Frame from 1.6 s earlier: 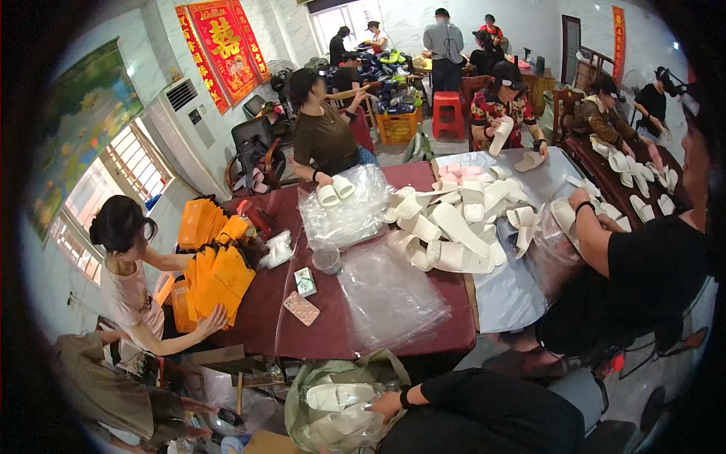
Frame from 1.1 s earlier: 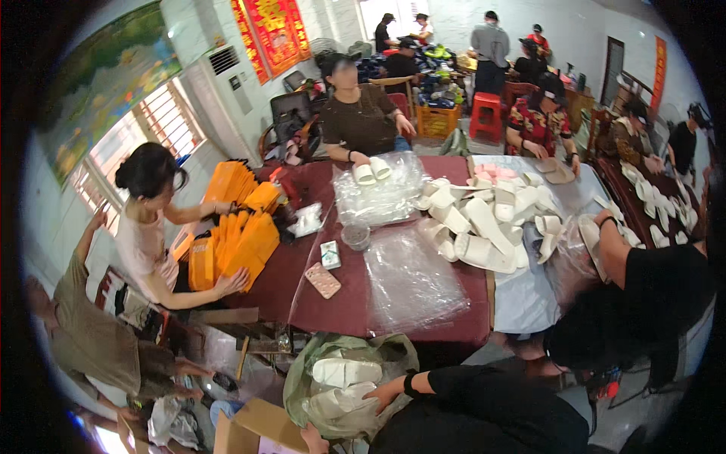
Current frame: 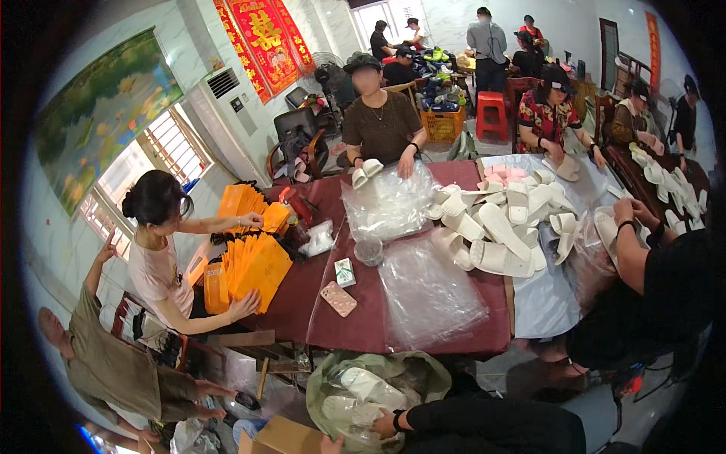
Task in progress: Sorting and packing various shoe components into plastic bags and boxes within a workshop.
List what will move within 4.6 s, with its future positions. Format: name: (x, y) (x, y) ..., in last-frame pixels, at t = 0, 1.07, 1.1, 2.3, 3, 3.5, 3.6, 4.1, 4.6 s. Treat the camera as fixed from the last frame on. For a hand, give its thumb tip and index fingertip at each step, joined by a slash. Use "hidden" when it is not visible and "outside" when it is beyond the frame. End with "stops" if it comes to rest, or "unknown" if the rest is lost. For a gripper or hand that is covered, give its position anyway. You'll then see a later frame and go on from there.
green woven sack: (374, 397) (369, 401) (368, 402) (360, 403) (377, 320) stops
pair of white slippers: (501, 246) (501, 246) (501, 246) (501, 246) (501, 246) (501, 246) (501, 246) (485, 262) (458, 269)
left hand: (336, 437)/(341, 440) (314, 435)/(313, 432) (312, 436)/(311, 433) (283, 430)/(290, 429) (370, 364)/(359, 354) (447, 354)/(440, 341) (446, 354)/(440, 343) (445, 339)/(439, 331) (458, 319)/(457, 309)
right hand: (380, 439)/(370, 432) (411, 438)/(404, 436) (414, 436)/(407, 434) (436, 410)/(434, 408) (456, 333)/(454, 326) (507, 268)/(512, 243) (505, 265)/(512, 241) (495, 276)/(496, 260) (463, 293)/(455, 296)

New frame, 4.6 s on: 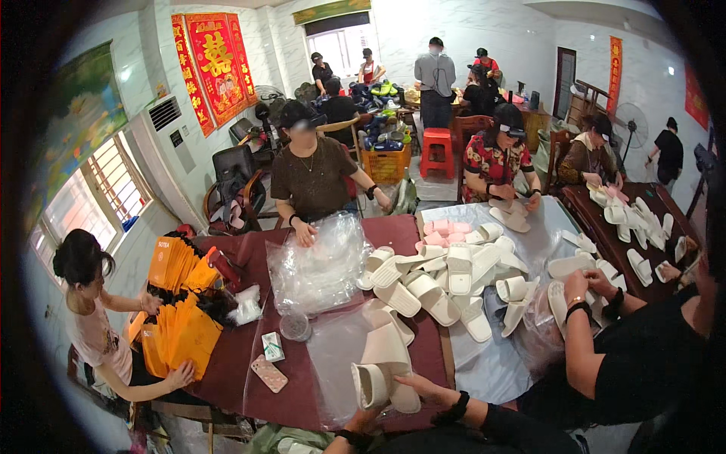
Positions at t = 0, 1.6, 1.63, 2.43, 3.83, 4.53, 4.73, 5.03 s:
pair of white slippers: (383, 369) (391, 377) (392, 376) (411, 380) (400, 408) (413, 407) (410, 411) (402, 399)
clear plastic bag: (346, 363) (346, 363) (346, 363) (346, 363) (354, 357) (362, 369) (362, 365) (356, 353)
left hand: (392, 402)/(391, 389) (365, 418)/(369, 403) (365, 418)/(369, 404) (363, 412)/(367, 398) (348, 374)/(347, 373) (341, 359)/(342, 355) (351, 366)/(353, 362) (358, 381)/(362, 375)
right hand: (394, 381)/(388, 379) (385, 395)/(384, 384) (384, 394)/(384, 382) (421, 397)/(427, 383) (413, 419)/(399, 410) (423, 401)/(419, 401) (422, 401)/(420, 404) (410, 405)/(405, 396)

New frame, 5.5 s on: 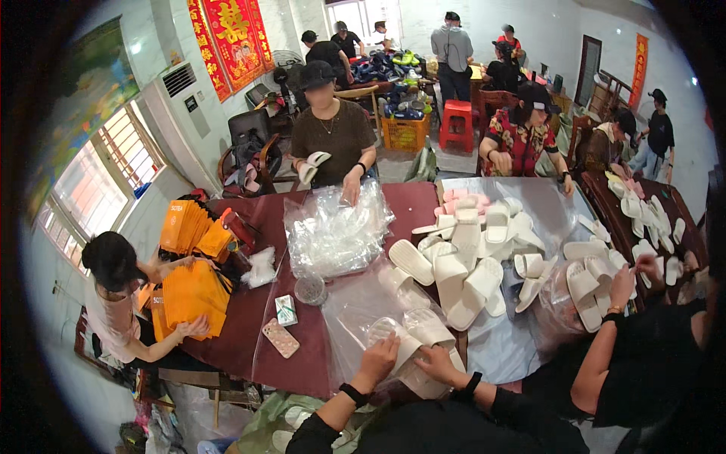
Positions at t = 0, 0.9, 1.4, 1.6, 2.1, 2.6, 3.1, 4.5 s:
pair of white slippers: (415, 350) (401, 343) (410, 324) (403, 324) (408, 321) (390, 346) stops
clear plastic bag: (374, 323) (380, 326) (406, 323) (400, 323) (403, 317) (388, 335) stops
left hand: (393, 350)/(396, 338) (413, 357)/(420, 344) (421, 379)/(429, 364) (403, 366)/(411, 348) (383, 348)/(376, 331) (375, 365)/(366, 354) (377, 374)/(372, 373) (378, 372)/(372, 373)
right hand: (415, 362)/(419, 353) (412, 362)/(412, 346) (409, 349)/(412, 340) (408, 343)/(411, 336) (399, 337)/(404, 332) (540, 295)/(549, 287) (631, 350)/(651, 378) (627, 313)/(665, 337)

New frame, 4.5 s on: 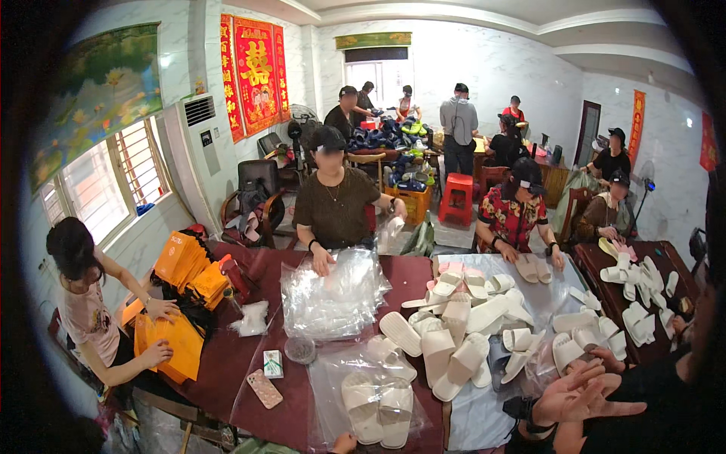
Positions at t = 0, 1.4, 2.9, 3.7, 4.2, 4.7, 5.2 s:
pair of white slippers: (378, 409) (378, 409) (378, 409) (378, 409) (379, 409) (387, 396) (409, 403)
clear plastic bag: (374, 400) (374, 400) (374, 400) (373, 403) (377, 405) (382, 403) (410, 403)
left hand: (358, 433)/(352, 434) (360, 438)/(355, 438) (355, 443)/(355, 444) (355, 436)/(355, 439) (349, 433)/(349, 437) (316, 392)/(322, 407) (316, 405)/(324, 409)
right hand: (603, 380)/(642, 393) (411, 434)/(419, 408) (406, 436)/(418, 411) (402, 414)/(411, 419) (409, 413)/(408, 418) (419, 376)/(417, 386) (434, 404)/(435, 414)

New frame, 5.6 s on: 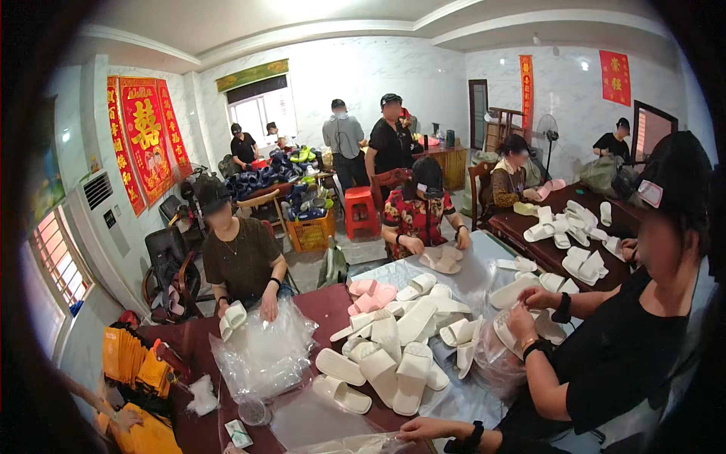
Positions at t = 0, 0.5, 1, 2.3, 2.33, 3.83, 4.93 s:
pair of white slippers: (357, 447) (355, 444) (375, 443) outside outside hidden hidden
clear plastic bag: (357, 446) (355, 444) (374, 443) outside outside hidden hidden
pair of white slippers: (399, 375) (399, 375) (399, 375) (399, 375) (399, 375) (399, 375) (419, 407)
left hand: outside outside/(318, 449) (360, 449)/(365, 438) unknown
right hand: (399, 436)/(406, 442) outside/(372, 426) outside/(377, 435) outside outside (401, 382)/(405, 362) (425, 403)/(412, 385)

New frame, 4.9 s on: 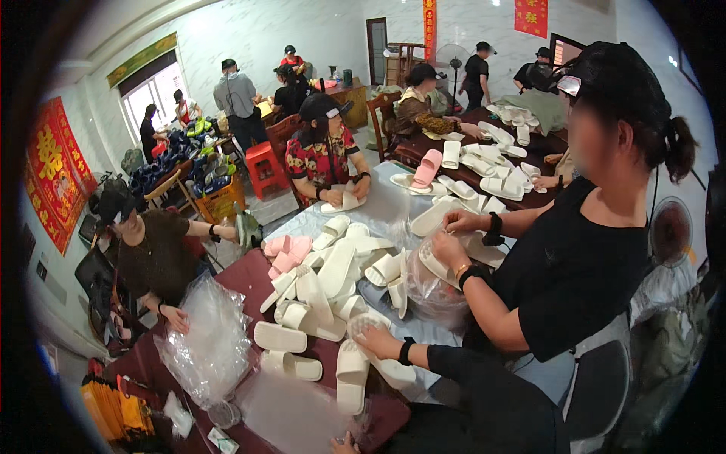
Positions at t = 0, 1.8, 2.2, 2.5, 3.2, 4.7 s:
pair of white slippers: (369, 361) (380, 378) (386, 425) (386, 444) (379, 444) (356, 432)
left hand: (360, 444)/(350, 433) outside/(347, 442) (343, 444)/(330, 433) (340, 440)/(334, 438) (333, 439)/(328, 432) (306, 436)/(298, 418)
right hand: (376, 354)/(355, 339) (379, 377)/(375, 368) (408, 415)/(396, 404) (401, 436)/(387, 426) (384, 441)/(372, 433) (372, 424)/(359, 419)

